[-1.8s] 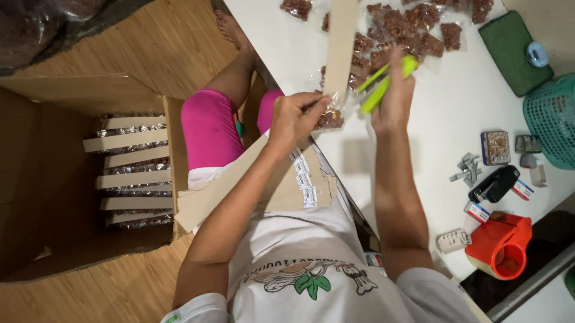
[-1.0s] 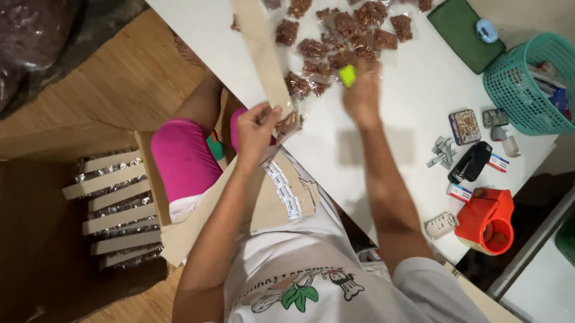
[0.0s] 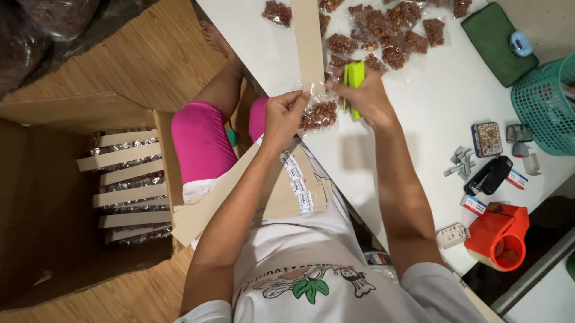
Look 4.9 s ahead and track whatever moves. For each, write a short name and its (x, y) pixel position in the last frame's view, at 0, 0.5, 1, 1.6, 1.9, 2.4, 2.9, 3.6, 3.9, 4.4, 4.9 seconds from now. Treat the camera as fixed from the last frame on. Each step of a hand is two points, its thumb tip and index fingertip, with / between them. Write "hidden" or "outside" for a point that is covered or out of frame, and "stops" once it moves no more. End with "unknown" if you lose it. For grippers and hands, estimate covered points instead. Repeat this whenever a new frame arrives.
lime green stapler: (354, 83) (359, 71) (360, 83) (367, 81) (341, 75) (348, 67) (337, 67) (378, 88) (343, 86) (353, 73) (379, 49)
cardboard strip with label: (308, 45) (348, 49) (287, 52) (284, 50) (301, 48) (311, 51) (318, 51) (302, 55) (302, 50) (336, 54) (298, 66)
small peanut packet: (319, 113) (334, 116) (318, 128) (309, 119) hidden hidden hidden hidden hidden hidden hidden
small peanut packet: hidden hidden (346, 67) (343, 77) (314, 112) (317, 115) (322, 120) (316, 127) hidden hidden hidden
small peanut packet: hidden hidden hidden hidden hidden hidden hidden (343, 116) (316, 114) (331, 118) (316, 118)
left hand: (306, 96)/(312, 95) (328, 106)/(333, 103) (302, 109)/(294, 99) (290, 98)/(289, 92) (295, 104)/(301, 95) (306, 99)/(310, 98) (311, 104)/(315, 104) (302, 103)/(304, 95) (306, 98)/(309, 97) (323, 101)/(323, 95) (301, 100)/(305, 103)
right hand: (334, 80)/(339, 73) (367, 34)/(358, 40) (363, 89)/(365, 66) (349, 89)/(357, 77) (322, 89)/(326, 83) (355, 35)/(339, 54) (335, 39)/(327, 57) (355, 93)/(357, 84) (320, 93)/(326, 85) (360, 38)/(347, 56) (361, 54)/(375, 50)

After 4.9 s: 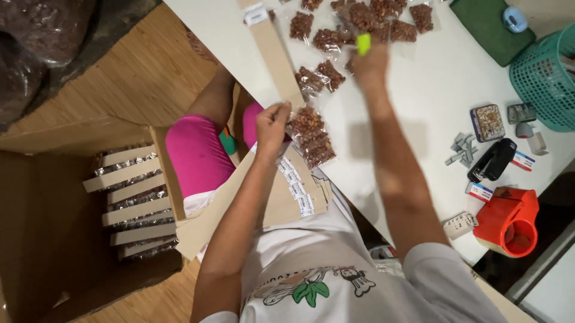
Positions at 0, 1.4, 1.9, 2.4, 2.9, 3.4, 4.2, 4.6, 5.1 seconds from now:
lime green stapler: (363, 44) (324, 57) (352, 69) (337, 86) (349, 65) (329, 63) (331, 75) (332, 76) (332, 52)
cardboard strip with label: (281, 72) (303, 64) (297, 80) (299, 79) (316, 75) (310, 74) (291, 80) (294, 80) (310, 74)
small peanut packet: (354, 63) (310, 112) (312, 118) hidden hidden hidden hidden hidden hidden
small peanut packet: hidden hidden hidden (309, 117) (322, 117) (316, 119) hidden hidden hidden
left hand: (288, 106)/(293, 108) (303, 100)/(308, 96) (294, 106)/(298, 105) (291, 107)/(297, 101) (309, 99)/(310, 92) (305, 104)/(306, 96) (282, 107)/(291, 97) (289, 93)/(296, 96) (304, 96)/(309, 89)
right hand: (346, 51)/(360, 45) (317, 28)/(310, 49) (345, 74)/(352, 71) (317, 93)/(319, 90) (356, 29)/(338, 49) (323, 32)/(314, 55) (312, 91)/(317, 86) (315, 77)/(316, 75) (325, 20)/(321, 40)

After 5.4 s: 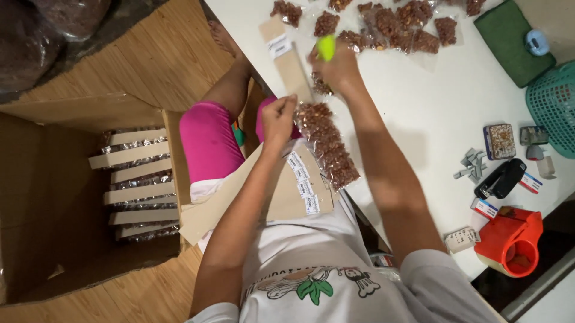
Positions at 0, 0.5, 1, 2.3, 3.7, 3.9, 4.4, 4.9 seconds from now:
lime green stapler: (326, 48) (375, 71) (373, 60) (378, 36) (382, 40) (378, 45) (444, 62) (371, 69)
cardboard strip with label: (299, 90) (307, 90) (326, 89) (324, 112) (352, 101) (348, 112) (337, 120) (342, 119)
small peanut packet: (321, 83) (347, 99) (331, 101) (330, 111) hidden hidden hidden hidden
small peanut packet: hidden hidden hidden hidden hidden hidden (420, 70) (341, 95)
left hand: (295, 95)/(301, 100) (294, 88)/(295, 85) (316, 81)/(320, 81) (321, 87)/(320, 86) (347, 79)/(351, 82) (336, 83)/(340, 90) (322, 81)/(321, 74) (330, 76)/(334, 77)
right hand: (311, 61)/(313, 56) (354, 89)/(358, 83) (358, 47)/(359, 53) (380, 50)/(386, 17) (388, 7)/(370, 29) (373, 26)/(382, 32) (423, 61)/(427, 57) (347, 71)/(352, 63)

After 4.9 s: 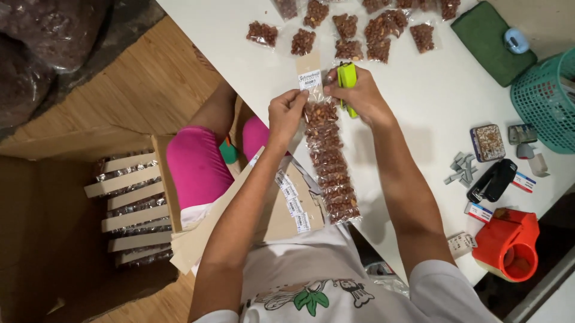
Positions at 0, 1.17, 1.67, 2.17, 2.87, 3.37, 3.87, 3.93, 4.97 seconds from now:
lime green stapler: (347, 84) hidden (336, 148) (334, 149) (323, 153) (349, 132) (347, 86) (349, 90) (322, 128)
cardboard strip with label: (324, 135) (224, 166) outside (67, 243) (59, 233) hidden hidden hidden hidden
cardboard strip with label: hidden hidden (223, 211) (223, 211) (223, 211) (233, 201) (231, 202) (231, 204) (269, 92)
small peanut packet: (321, 111) hidden (17, 220) (75, 243) (62, 230) hidden hidden hidden hidden
small peanut packet: (331, 83) (331, 83) (331, 83) (331, 83) (331, 83) (331, 83) (331, 83) (331, 83) (299, 155)
left hand: (308, 94)/(312, 95) (204, 168)/(218, 156) outside (40, 249)/(40, 239) (33, 242)/(28, 236) (222, 237)/(208, 215) (208, 233)/(200, 217) (205, 233)/(200, 221) (281, 142)/(278, 148)

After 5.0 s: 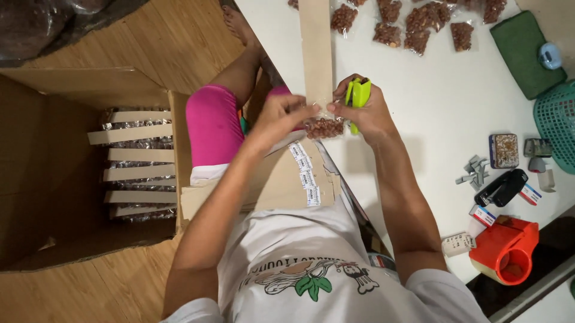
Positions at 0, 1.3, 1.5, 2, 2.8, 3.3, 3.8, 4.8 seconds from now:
lime green stapler: (358, 99) outside (329, 3) (420, 69) (367, 126) (388, 86) (373, 86) (411, 82)
cardboard strip with label: (316, 49) (244, 16) (237, 5) (272, 9) (302, 33) (325, 28) (341, 30) (340, 43)
small peanut packet: (324, 127) (289, 103) (284, 102) (296, 102) (314, 102) (324, 102) hidden hidden
small peanut packet: hidden outside (320, 9) (366, 79) (360, 101) (355, 121) (338, 106) (349, 126)
left hand: (317, 103)/(312, 111) (277, 84)/(279, 84) (269, 84)/(272, 84) (282, 82)/(287, 77) (300, 80)/(303, 75) (318, 84)/(321, 78) (333, 85)/(337, 86) (339, 100)/(333, 91)
right hand: (327, 108)/(339, 96) (308, 1)/outside (316, 8)/outside (401, 71)/(414, 60) (356, 132)/(364, 116) (360, 98)/(364, 89) (356, 79)/(360, 79) (401, 92)/(412, 82)

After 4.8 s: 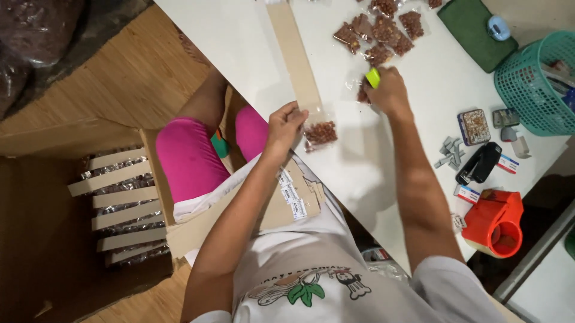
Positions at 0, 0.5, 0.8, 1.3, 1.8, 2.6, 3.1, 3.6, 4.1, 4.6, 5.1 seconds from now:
lime green stapler: (373, 78) (339, 99) (346, 94) (356, 69) (390, 54) (345, 85) (352, 67) (397, 45) (346, 99) (367, 67) (344, 61)
cardboard strip with label: (294, 56) (294, 50) (308, 47) (340, 50) (291, 43) (305, 45) (338, 49) (299, 50) (304, 51) (336, 49) (326, 46)
small peanut packet: (320, 134) (318, 136) (318, 138) (319, 141) (321, 145) (323, 146) hidden hidden hidden hidden hidden
small peanut packet: (366, 92) (313, 118) (319, 117) (333, 120) (317, 124) (321, 131) hidden hidden hidden hidden hidden
small peanut packet: (378, 55) (378, 55) (378, 55) (377, 55) (377, 56) (318, 114) (333, 113) (320, 119) hidden hidden hidden
small peanut packet: hidden hidden hidden hidden hidden (383, 55) (383, 55) (375, 58) (315, 110) (332, 113) (331, 110)
left hand: (304, 111)/(297, 102) (299, 105)/(304, 96) (308, 101)/(311, 100) (324, 105)/(329, 107) (301, 103)/(302, 108) (308, 96)/(311, 97) (325, 99)/(329, 99) (305, 100)/(307, 104) (296, 92)/(303, 100) (325, 93)/(329, 99) (321, 95)/(324, 99)
right hand: (365, 89)/(374, 78) (316, 110)/(324, 107) (329, 100)/(335, 94) (358, 39)/(348, 56) (394, 72)/(407, 42) (329, 85)/(331, 79) (352, 35)/(350, 64) (383, 46)/(399, 48) (324, 108)/(330, 102) (383, 36)/(363, 52) (344, 30)/(335, 48)

